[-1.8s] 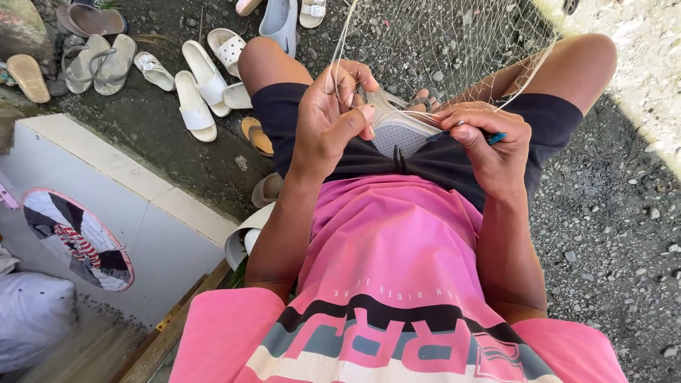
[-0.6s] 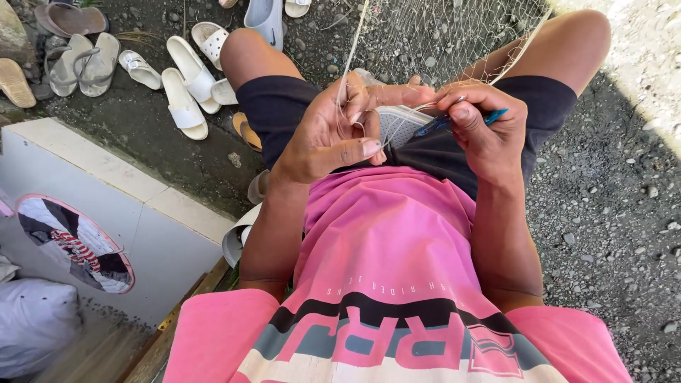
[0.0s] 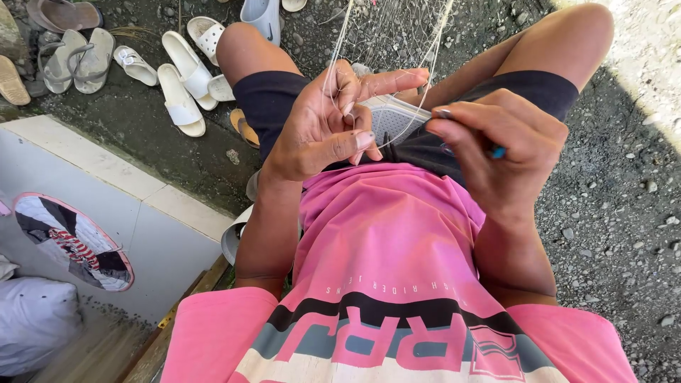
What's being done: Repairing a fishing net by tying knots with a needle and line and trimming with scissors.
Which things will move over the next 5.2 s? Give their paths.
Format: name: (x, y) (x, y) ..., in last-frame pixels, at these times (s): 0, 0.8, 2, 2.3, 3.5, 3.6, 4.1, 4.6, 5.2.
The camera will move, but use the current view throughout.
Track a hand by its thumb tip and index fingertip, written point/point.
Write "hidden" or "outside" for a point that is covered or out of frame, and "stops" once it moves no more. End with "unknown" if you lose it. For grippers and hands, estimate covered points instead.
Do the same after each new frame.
white mesh fishing net: (392, 45) (391, 39) (383, 37) (380, 37) (388, 16) (393, 6) (426, 30) (426, 26) (432, 33)
blue-handled scissors: (445, 115) (394, 87) (375, 92) (375, 91) (415, 103) (417, 106) (430, 126) (430, 116) (437, 115)
teal netting needle: (496, 152) (412, 133) (396, 138) (396, 136) (482, 54) (483, 69) (487, 116) (482, 112) (486, 109)
left hand: (368, 132)/(340, 114) (373, 138)/(347, 114) (364, 135)/(341, 111) (367, 135)/(341, 109) (354, 93)/(322, 81) (354, 85)/(321, 80) (375, 70)/(333, 66) (375, 61)/(343, 71) (391, 91)/(352, 81)
right hand: (430, 117)/(445, 112) (398, 83)/(419, 103) (380, 84)/(406, 94) (383, 79)/(406, 94) (451, 36)/(433, 51) (446, 49)/(432, 61) (444, 103)/(433, 103) (439, 92)/(433, 95) (445, 88)/(438, 90)

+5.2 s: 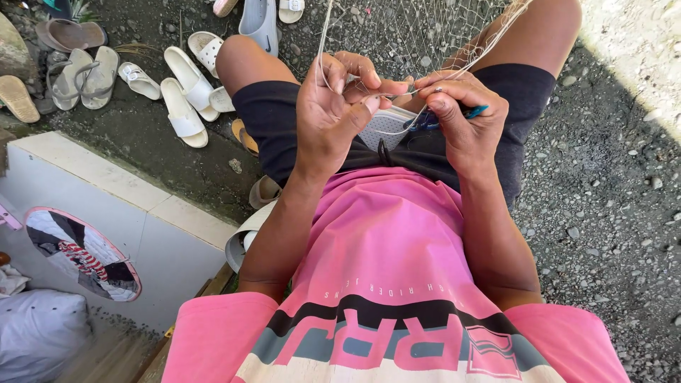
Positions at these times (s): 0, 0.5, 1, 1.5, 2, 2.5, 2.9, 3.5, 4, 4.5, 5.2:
white mesh fishing net: (415, 43) (402, 42) (420, 40) (407, 32) (400, 37) (399, 39) (399, 38) (391, 34) (408, 38) (409, 45) (420, 41)
blue-handled scissors: (426, 120) (471, 82) (479, 103) (443, 188) (409, 178) (406, 160) (415, 153) (421, 130) (424, 133) (424, 135) (429, 137)
teal netting needle: (472, 113) (443, 148) (473, 118) (467, 142) (462, 165) (455, 136) (453, 137) (453, 102) (453, 109) (455, 111) (457, 114)
left hand: (377, 100)/(339, 92) (377, 96)/(355, 105) (407, 109)/(360, 102) (385, 89)/(337, 83) (385, 98)/(339, 97) (384, 108)/(341, 111) (380, 100)/(341, 103) (358, 80)/(317, 87) (364, 88)/(328, 93) (363, 87)/(331, 93) (368, 73)/(330, 84)
right hand: (431, 94)/(425, 96) (404, 111)/(404, 81) (425, 84)/(428, 88) (426, 181)/(426, 173) (404, 170)/(402, 161) (396, 135)/(393, 140) (406, 117)/(397, 130) (407, 81)/(398, 87) (410, 92)/(405, 95) (412, 96)/(409, 96) (410, 99)/(402, 97)

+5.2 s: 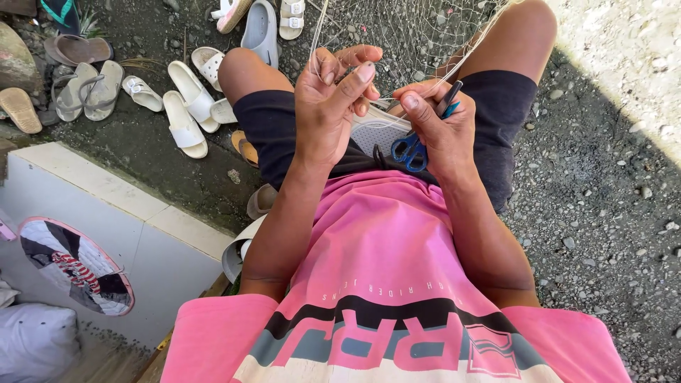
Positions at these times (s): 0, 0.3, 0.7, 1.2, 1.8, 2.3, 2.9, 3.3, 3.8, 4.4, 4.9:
white mesh fishing net: (413, 43) (411, 44) (406, 45) (404, 45) (401, 38) (399, 34) (409, 35) (437, 30) (456, 30) (449, 34) (414, 24)
blue-handled scissors: (424, 133) (424, 134) (420, 133) (419, 128) (424, 119) (424, 119) (425, 123) (427, 124) (454, 130) (462, 121) (461, 108)
teal netting needle: (449, 111) (449, 111) (445, 113) (445, 110) (457, 99) (456, 100) (457, 104) (458, 107) (486, 113) (496, 103) (480, 80)
left hand: (366, 72)/(330, 82) (370, 82)/(333, 84) (359, 75)/(325, 85) (354, 79)/(327, 83) (359, 70)/(327, 77) (357, 67)/(325, 74) (352, 68)/(331, 67) (341, 67)/(349, 40) (380, 40)/(389, 24) (366, 61)/(366, 51) (349, 70)/(349, 63)
right hand: (405, 97)/(398, 97) (405, 98)/(400, 97) (399, 101)/(394, 99) (401, 96)/(396, 95) (418, 78)/(407, 77) (415, 85)/(409, 82) (415, 87)/(409, 86) (414, 91)/(407, 88) (444, 95)/(438, 91) (450, 82)/(446, 80) (453, 66)/(454, 61)

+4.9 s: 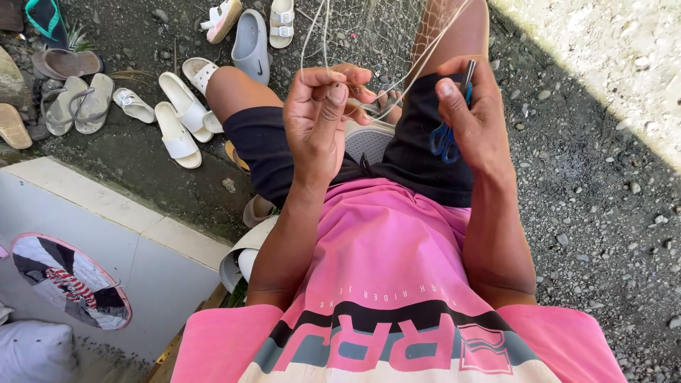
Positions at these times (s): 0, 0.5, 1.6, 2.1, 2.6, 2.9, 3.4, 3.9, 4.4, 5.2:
white mesh fishing net: (402, 45) (377, 53) (354, 39) (377, 34) (381, 34) (401, 24) (379, 31) (379, 32) (363, 37) (379, 42)
blue-handled scissors: (451, 122) (394, 115) (478, 75) (482, 92) stops
teal netting needle: (468, 94) (436, 123) (495, 55) (483, 66) (452, 95) (490, 56) (506, 112) (449, 124) (433, 122) (447, 100)
left hand: (341, 90)/(341, 82) (334, 102)/(333, 94) (296, 76)/(295, 72) (310, 72)/(301, 66) (366, 118)/(344, 82) (415, 104)/(364, 93) (365, 94)/(324, 77) (377, 103)/(330, 93) (352, 113)/(327, 98) (349, 98)/(334, 99)
right hand: (442, 81)/(443, 76) (401, 119)/(392, 106) (475, 50)/(482, 52) (533, 278)/(527, 281) (497, 38)/(446, 49) (560, 3)/(510, 15) (432, 90)/(440, 92) (391, 97)/(392, 92) (384, 82)/(384, 85) (438, 99)/(443, 28)

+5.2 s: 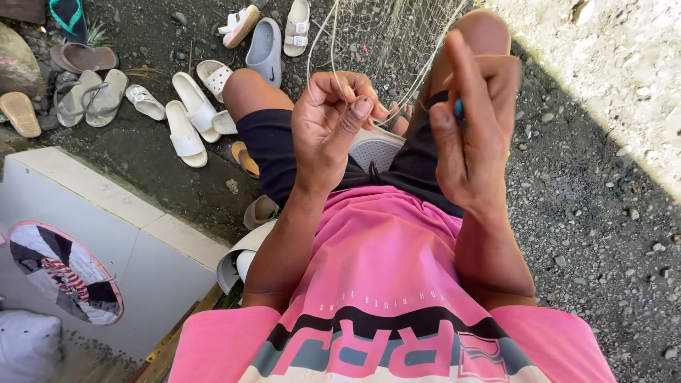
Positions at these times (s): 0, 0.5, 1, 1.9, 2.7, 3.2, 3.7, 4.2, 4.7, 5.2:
white mesh fishing net: (396, 51) (398, 50) (400, 39) (393, 45) (379, 53) (377, 46) (354, 31) (359, 35) (369, 13) (347, 36)
teal netting needle: (459, 109) (423, 99) (353, 157) (421, 120) (390, 188) (449, 90) (411, 119) (374, 83) (355, 92) (375, 153)
left hand: (364, 102)/(350, 102) (373, 107)/(354, 104) (374, 103)/(359, 102) (374, 110)/(355, 106) (362, 112)/(344, 113) (339, 101)/(322, 103) (347, 107)/(325, 114) (346, 102)/(326, 110) (347, 94)/(328, 90) (341, 92)/(322, 97)
right hand: (450, 108)/(458, 42) (415, 92)/(422, 80) (403, 227)/(379, 227) (392, 119)/(397, 87) (402, 165)/(360, 152) (421, 97)/(407, 102) (405, 139)/(385, 95) (381, 72)/(386, 78) (348, 129)/(326, 112) (367, 144)/(364, 129)

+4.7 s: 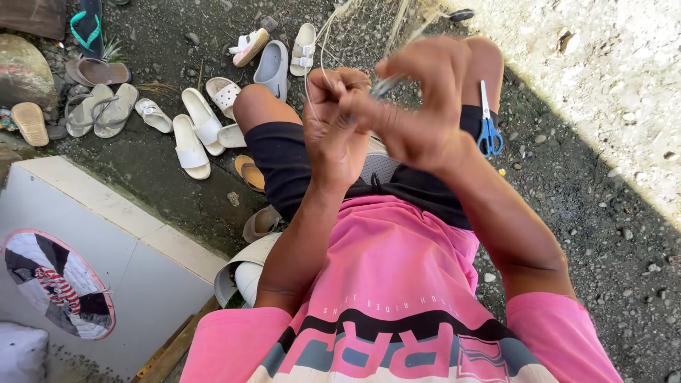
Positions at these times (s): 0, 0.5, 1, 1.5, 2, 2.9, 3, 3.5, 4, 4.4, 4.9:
white mesh fishing net: (383, 32) (361, 52) (385, 56) (376, 65) (397, 59) (398, 76) (396, 75) (392, 73) (389, 66) stops
teal netting needle: (370, 98) (383, 159) (371, 197) (457, 104) (401, 91) (435, 121) (430, 121) (417, 105) (406, 107) (402, 107) (394, 115)
left hand: (360, 103)/(343, 98) (354, 102)/(336, 106) (367, 99)/(337, 109) (333, 101)/(337, 100) (349, 103)/(346, 104) (328, 97)/(342, 109) (329, 99)/(343, 114) (337, 102)/(345, 104) (344, 103)/(353, 107) (346, 104)/(355, 108) (356, 105)/(361, 106)
right hand: (363, 131)/(343, 116) (376, 150)/(373, 136) (379, 174)/(351, 161) (433, 112)/(430, 83) (407, 85)/(411, 76) (391, 119)/(403, 126) (385, 119)/(399, 127) (424, 110)/(404, 80) (396, 104)/(402, 102) (391, 104)/(398, 104) (395, 114)/(396, 109)

